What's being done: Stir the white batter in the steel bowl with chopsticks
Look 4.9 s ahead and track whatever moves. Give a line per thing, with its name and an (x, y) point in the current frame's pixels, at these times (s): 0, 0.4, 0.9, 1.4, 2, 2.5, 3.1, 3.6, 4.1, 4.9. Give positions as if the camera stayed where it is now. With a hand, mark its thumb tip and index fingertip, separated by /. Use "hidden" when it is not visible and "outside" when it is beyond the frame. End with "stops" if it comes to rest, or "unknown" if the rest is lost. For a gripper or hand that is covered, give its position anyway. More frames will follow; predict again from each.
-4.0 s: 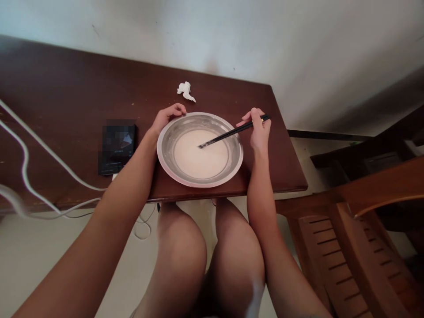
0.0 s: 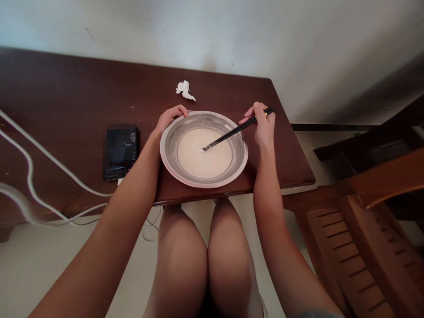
pair of black chopsticks: (238, 129) (238, 131) (230, 132) (237, 127) (231, 131) (239, 128) (233, 130) (240, 127) (231, 135) (230, 132)

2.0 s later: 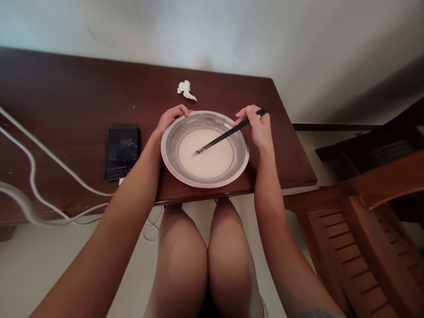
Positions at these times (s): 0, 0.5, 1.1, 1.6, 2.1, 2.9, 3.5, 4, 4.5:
pair of black chopsticks: (232, 131) (240, 127) (234, 129) (241, 127) (233, 134) (232, 131) (239, 131) (232, 130) (239, 126)

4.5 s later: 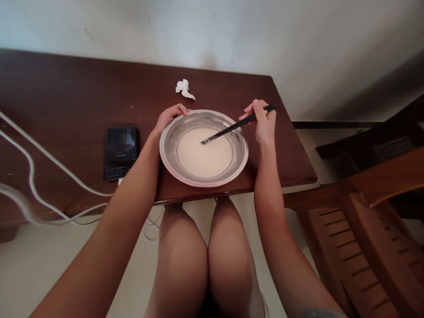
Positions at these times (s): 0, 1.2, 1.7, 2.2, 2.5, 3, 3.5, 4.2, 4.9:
pair of black chopsticks: (238, 125) (240, 129) (229, 133) (238, 123) (232, 125) (238, 129) (230, 129) stops
right hand: (255, 100)/(243, 113) (258, 100)/(244, 113) (246, 103)/(237, 113) (257, 98)/(246, 108) (251, 100)/(242, 108) (253, 100)/(244, 112) (248, 102)/(239, 111) stops

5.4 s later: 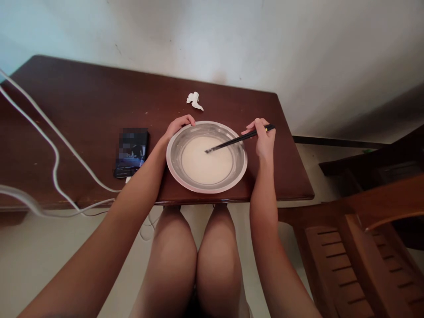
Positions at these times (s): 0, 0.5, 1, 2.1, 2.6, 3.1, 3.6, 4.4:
pair of black chopsticks: (240, 139) (231, 144) (237, 137) (235, 138) (237, 142) (231, 143) (239, 142) (237, 144)

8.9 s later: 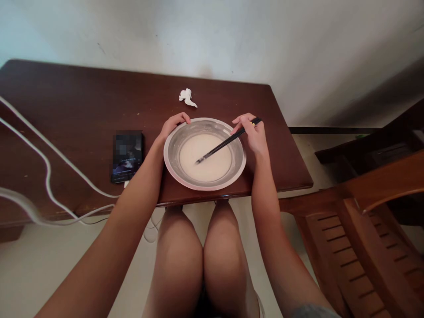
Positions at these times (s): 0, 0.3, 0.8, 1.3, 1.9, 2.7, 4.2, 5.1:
pair of black chopsticks: (229, 140) (230, 142) (231, 135) (236, 138) (233, 134) (235, 133) (236, 135) (231, 142)
right hand: (244, 115)/(236, 124) (244, 115)/(236, 126) (246, 114)/(238, 123) (250, 111)/(243, 125) (248, 112)/(240, 125) (250, 111)/(242, 123) (252, 110)/(243, 124) (245, 114)/(237, 128)

